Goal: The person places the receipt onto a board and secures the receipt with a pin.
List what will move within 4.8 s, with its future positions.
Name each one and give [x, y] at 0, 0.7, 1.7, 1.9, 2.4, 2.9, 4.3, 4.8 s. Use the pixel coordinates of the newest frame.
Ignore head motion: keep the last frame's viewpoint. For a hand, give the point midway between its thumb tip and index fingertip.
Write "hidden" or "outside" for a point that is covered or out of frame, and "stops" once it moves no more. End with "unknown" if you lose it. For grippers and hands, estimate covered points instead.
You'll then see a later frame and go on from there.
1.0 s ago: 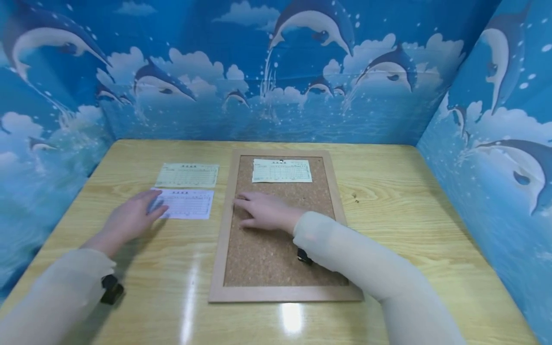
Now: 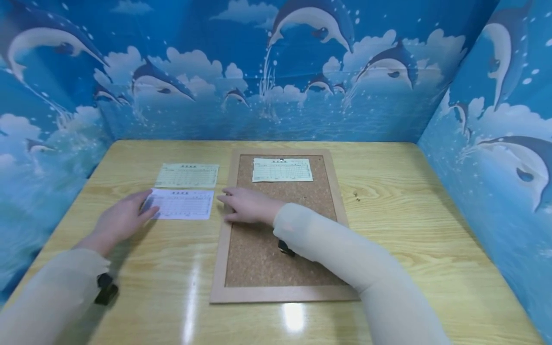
left hand: [155, 199] [152, 197] [152, 204] [151, 204] [152, 204] [146, 206] [143, 207] [149, 208]
right hand: [219, 207] [212, 207] [204, 214] [203, 215] [196, 208] [198, 190] [211, 201] [217, 204]

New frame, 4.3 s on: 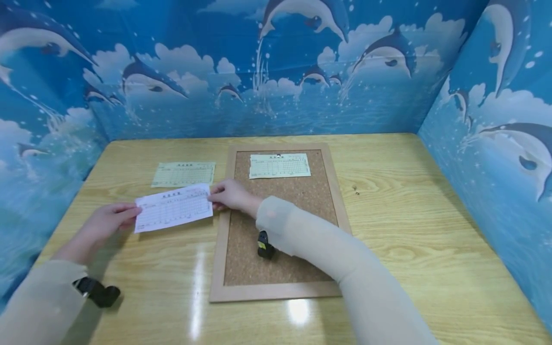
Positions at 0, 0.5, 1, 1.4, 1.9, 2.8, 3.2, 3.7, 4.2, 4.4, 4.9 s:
white paper receipt: [174, 208] [179, 209] [186, 207] [193, 206] [202, 206] [214, 204] [219, 204] [226, 202] [234, 201] [236, 201] [242, 200]
left hand: [139, 208] [145, 209] [153, 206] [159, 205] [167, 204] [178, 201] [184, 201] [191, 200] [198, 198] [200, 198] [208, 197]
right hand: [207, 200] [214, 202] [221, 201] [227, 201] [236, 201] [248, 201] [253, 200] [259, 199] [266, 199] [268, 199] [275, 199]

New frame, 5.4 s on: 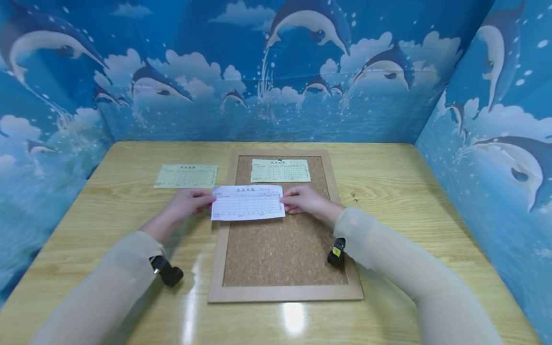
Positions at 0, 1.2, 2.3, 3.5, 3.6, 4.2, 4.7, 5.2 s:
white paper receipt: [248, 203] [259, 198] [270, 198] [278, 202] stops
left hand: [214, 198] [224, 198] [237, 197] [245, 201] [246, 201] [251, 196] [261, 205] unknown
right hand: [280, 201] [291, 198] [301, 198] [307, 201] [308, 201] [310, 199] [311, 199] [312, 194]

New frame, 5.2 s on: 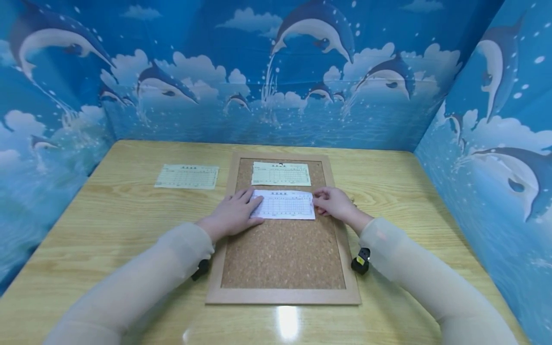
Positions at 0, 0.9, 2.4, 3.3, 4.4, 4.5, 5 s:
right hand: [312, 197] [303, 206] [312, 203] [326, 202] [349, 198] [351, 198] [356, 195]

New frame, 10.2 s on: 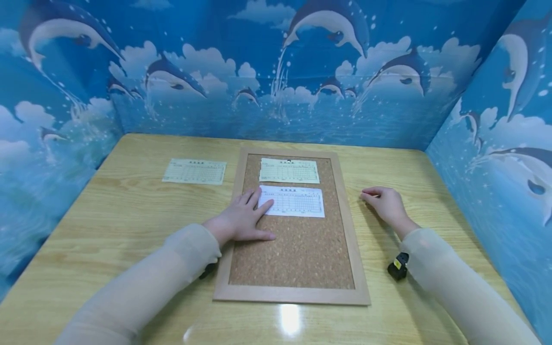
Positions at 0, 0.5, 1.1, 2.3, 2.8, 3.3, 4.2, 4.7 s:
small push pin: [361, 195] [357, 192] [350, 190] [332, 188] [326, 186] [323, 183] [322, 180] [317, 180]
right hand: [362, 193] [357, 191] [350, 189] [333, 189] [327, 186] [324, 183] [321, 180] [316, 181]

